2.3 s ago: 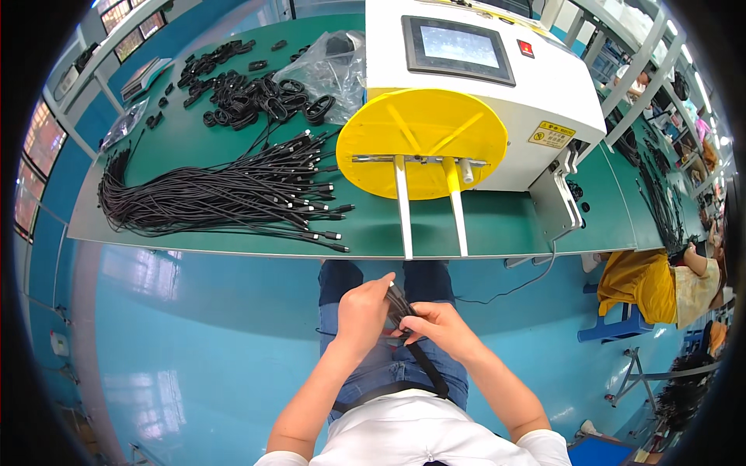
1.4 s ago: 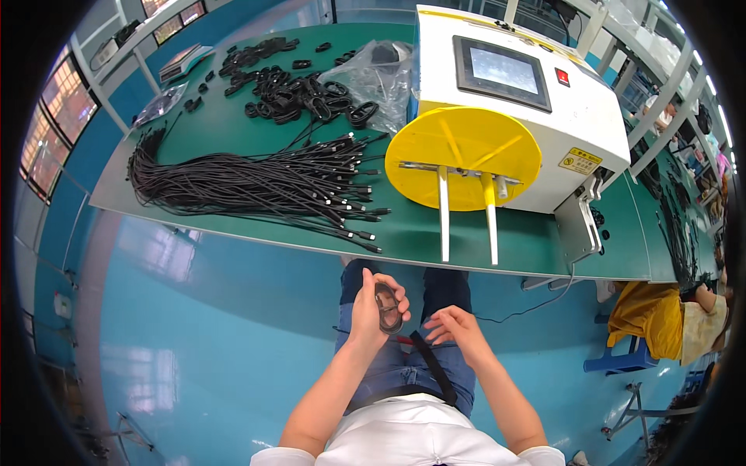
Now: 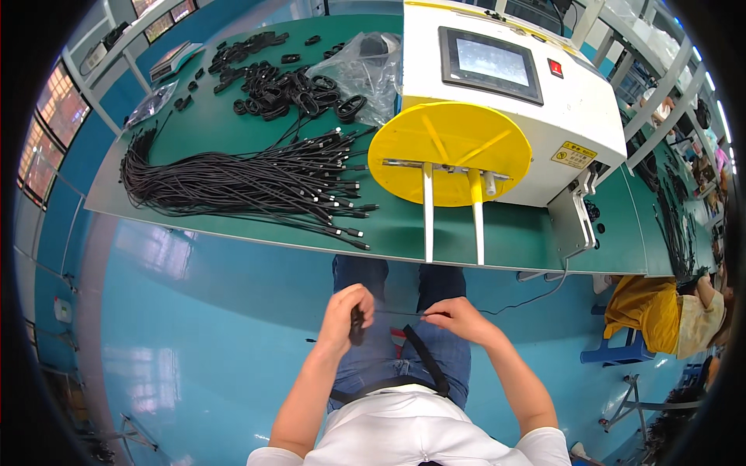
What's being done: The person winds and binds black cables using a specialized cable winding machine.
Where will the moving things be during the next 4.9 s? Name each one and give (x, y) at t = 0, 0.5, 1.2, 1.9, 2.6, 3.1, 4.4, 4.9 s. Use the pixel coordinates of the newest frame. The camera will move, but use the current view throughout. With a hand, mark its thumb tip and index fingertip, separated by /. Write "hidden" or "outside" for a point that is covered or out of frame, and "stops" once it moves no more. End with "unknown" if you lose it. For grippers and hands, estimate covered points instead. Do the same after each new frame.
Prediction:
coiled black cable: (357, 326) (366, 322) (377, 318) (466, 225) stops
black cable with plugs: (399, 312) (447, 306) (559, 316) (490, 360) (377, 310) (433, 165) (429, 163) (413, 167)
left hand: (368, 293)/(374, 304) (394, 359)/(392, 350) (394, 321)/(387, 316) (462, 282)/(473, 265) (212, 297)/(213, 300) (390, 188)/(400, 181) (399, 160)/(396, 158) (372, 178)/(370, 176)
right hand: (426, 319)/(423, 318) (492, 316)/(486, 307) (563, 332)/(558, 324) (502, 362)/(493, 353) (522, 312)/(517, 308) (505, 219)/(493, 207) (477, 198)/(484, 193) (479, 194)/(482, 195)

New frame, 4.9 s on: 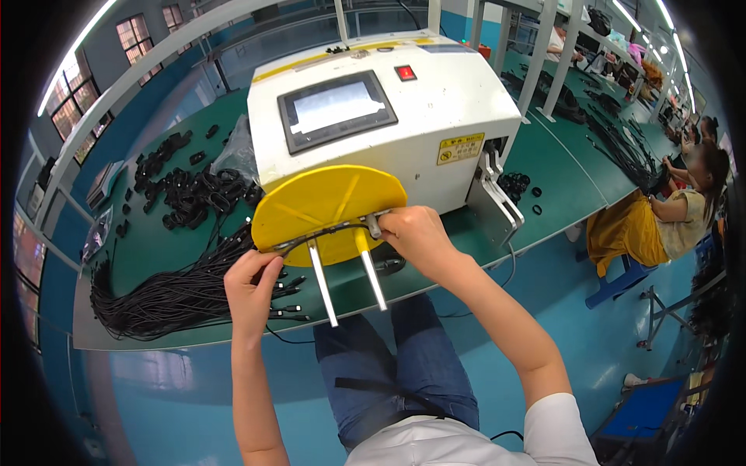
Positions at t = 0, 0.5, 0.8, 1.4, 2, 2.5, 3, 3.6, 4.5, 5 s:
black cable with plugs: (310, 236) (311, 248) (308, 254) (302, 264) (301, 267) (343, 265) (344, 252) (346, 258) (367, 253) (373, 255)
left hand: (279, 262)/(277, 260) (283, 277)/(284, 274) (280, 277)/(283, 273) (263, 303)/(268, 301) (270, 300)/(273, 293) (291, 313)/(293, 304) (344, 296)/(353, 275) (346, 310)/(350, 296) (368, 280)/(354, 234) (358, 270)/(347, 232)
right hand: (384, 230)/(387, 230) (387, 234)/(391, 227) (416, 245)/(414, 234) (420, 274)/(415, 271) (421, 279)/(415, 276) (423, 283)/(418, 279) (425, 288)/(420, 284) (389, 289)/(384, 279) (390, 298)/(381, 291) (383, 240)/(378, 230)

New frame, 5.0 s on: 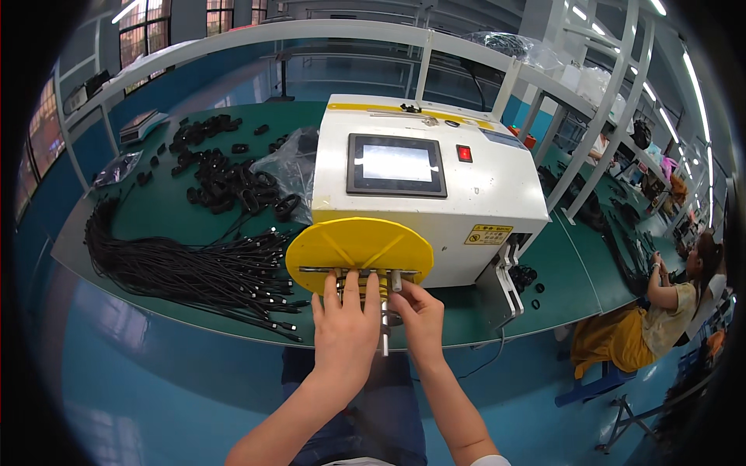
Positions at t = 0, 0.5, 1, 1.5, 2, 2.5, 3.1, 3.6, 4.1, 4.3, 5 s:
black cable with plugs: (381, 304) (376, 307) (376, 310) (376, 324) (362, 399) (370, 399) (384, 400) (411, 398) (400, 403) (394, 399) (402, 405)
small black ring band: (535, 304) (535, 304) (535, 304) (535, 304) (535, 304) (535, 304) (533, 307) (495, 357) (533, 309) stops
left hand: (364, 313)/(367, 276) (355, 319)/(368, 272) (355, 323)/(371, 274) (363, 327)/(370, 302) (372, 412)/(371, 384) (387, 422)/(384, 399) (396, 417)/(389, 402) (422, 417)/(423, 397) (412, 420)/(413, 401) (409, 418)/(407, 398) (413, 421)/(415, 402)
right hand: (393, 293)/(391, 283) (381, 303)/(378, 282) (376, 309)/(376, 284) (378, 329)/(374, 312) (377, 409)/(373, 402) (378, 411)/(379, 404) (537, 310)/(541, 307) (500, 361)/(496, 363) (532, 312)/(536, 311) (514, 306)/(519, 304) (518, 310)/(522, 309)

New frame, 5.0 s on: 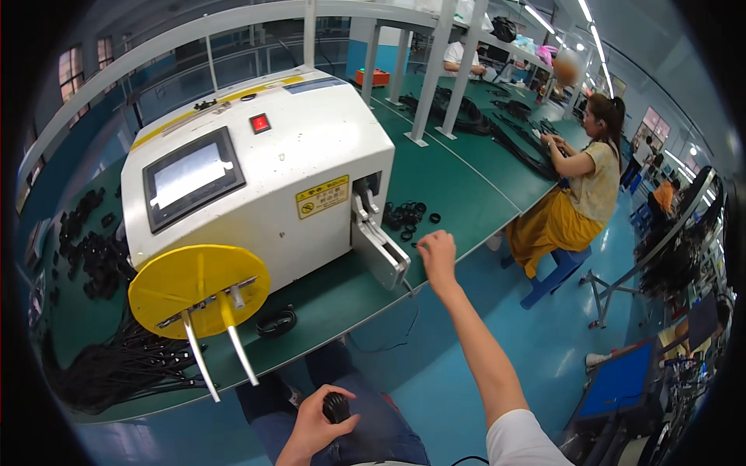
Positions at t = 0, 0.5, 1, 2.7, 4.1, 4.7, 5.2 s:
black cable with plugs: (336, 407) (328, 405) (307, 411) (296, 393) (298, 394) (307, 391) (305, 397)
small black binding tie: (415, 245) (331, 379) (318, 392) (297, 392) (297, 395) (304, 391) (303, 398)
left hand: (357, 417)/(348, 398) (349, 414)/(337, 394) (327, 422)/(314, 397) (316, 407)/(296, 385) (312, 405)/(302, 389) (316, 415)/(297, 381) (289, 400)/(271, 380)
right hand: (418, 250)/(420, 248) (336, 384)/(337, 383) (327, 384)/(321, 385) (305, 404)/(296, 398) (307, 402)/(306, 401) (301, 375)/(291, 370) (304, 372)/(297, 374)

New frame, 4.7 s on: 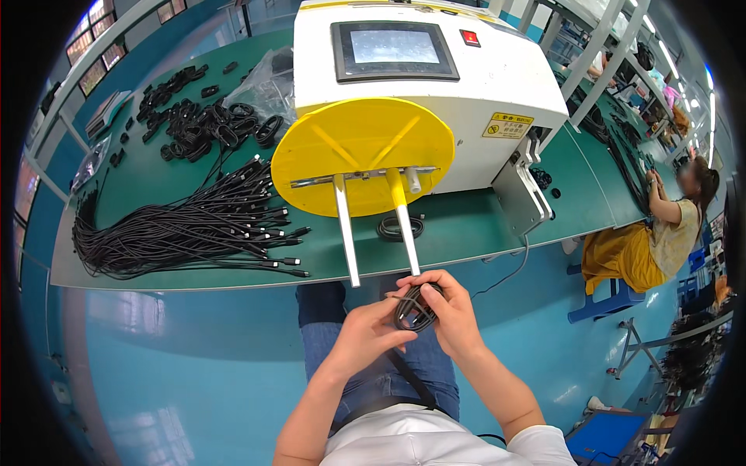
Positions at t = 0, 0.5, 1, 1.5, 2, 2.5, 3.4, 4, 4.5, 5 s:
black cable with plugs: (417, 308) (416, 313) (422, 316) (400, 310) (371, 313) (357, 304) (216, 204) (200, 173) stops
small black binding tie: (415, 306) (413, 313) (419, 318) (395, 317) (371, 314) (358, 304) hidden hidden hidden hidden
left hand: (414, 336)/(408, 294) (398, 312)/(388, 284) (396, 318)/(400, 310) (412, 328)/(396, 270) (344, 276)/(383, 290) (324, 274)/(358, 279) (192, 189)/(208, 183) (217, 184)/(217, 187) (185, 187)/(187, 183) (158, 218)/(158, 216)
right hand: (422, 288)/(412, 280) (427, 286)/(418, 286) (428, 283)/(415, 294) (410, 288)/(399, 288) (426, 289)/(415, 274) (410, 294)/(398, 283) (363, 300)/(352, 293) (355, 308)/(345, 304) (346, 313)/(338, 310) unknown

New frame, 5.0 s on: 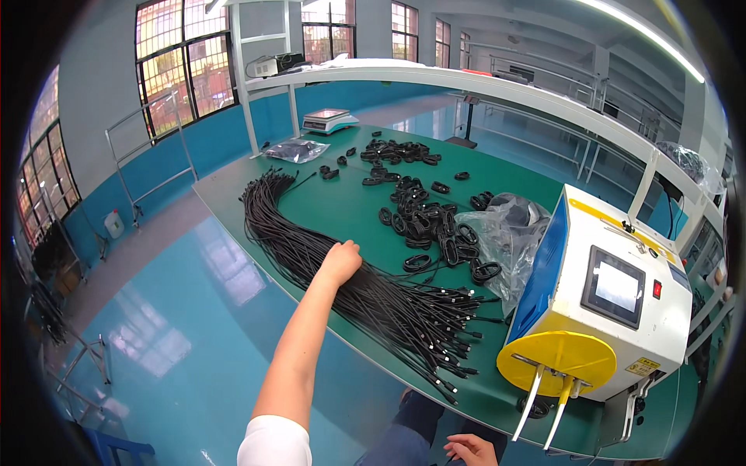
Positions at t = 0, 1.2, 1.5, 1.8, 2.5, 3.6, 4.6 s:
black cable with plugs: hidden (387, 284) (412, 337) (485, 441) (557, 377) (540, 363) (517, 371)
left hand: (351, 261)/(351, 259) (364, 291)/(365, 289) (381, 316)/(382, 312) (469, 439)/(484, 433) (559, 378)/(557, 372) (513, 369)/(512, 366) (481, 371)/(489, 366)

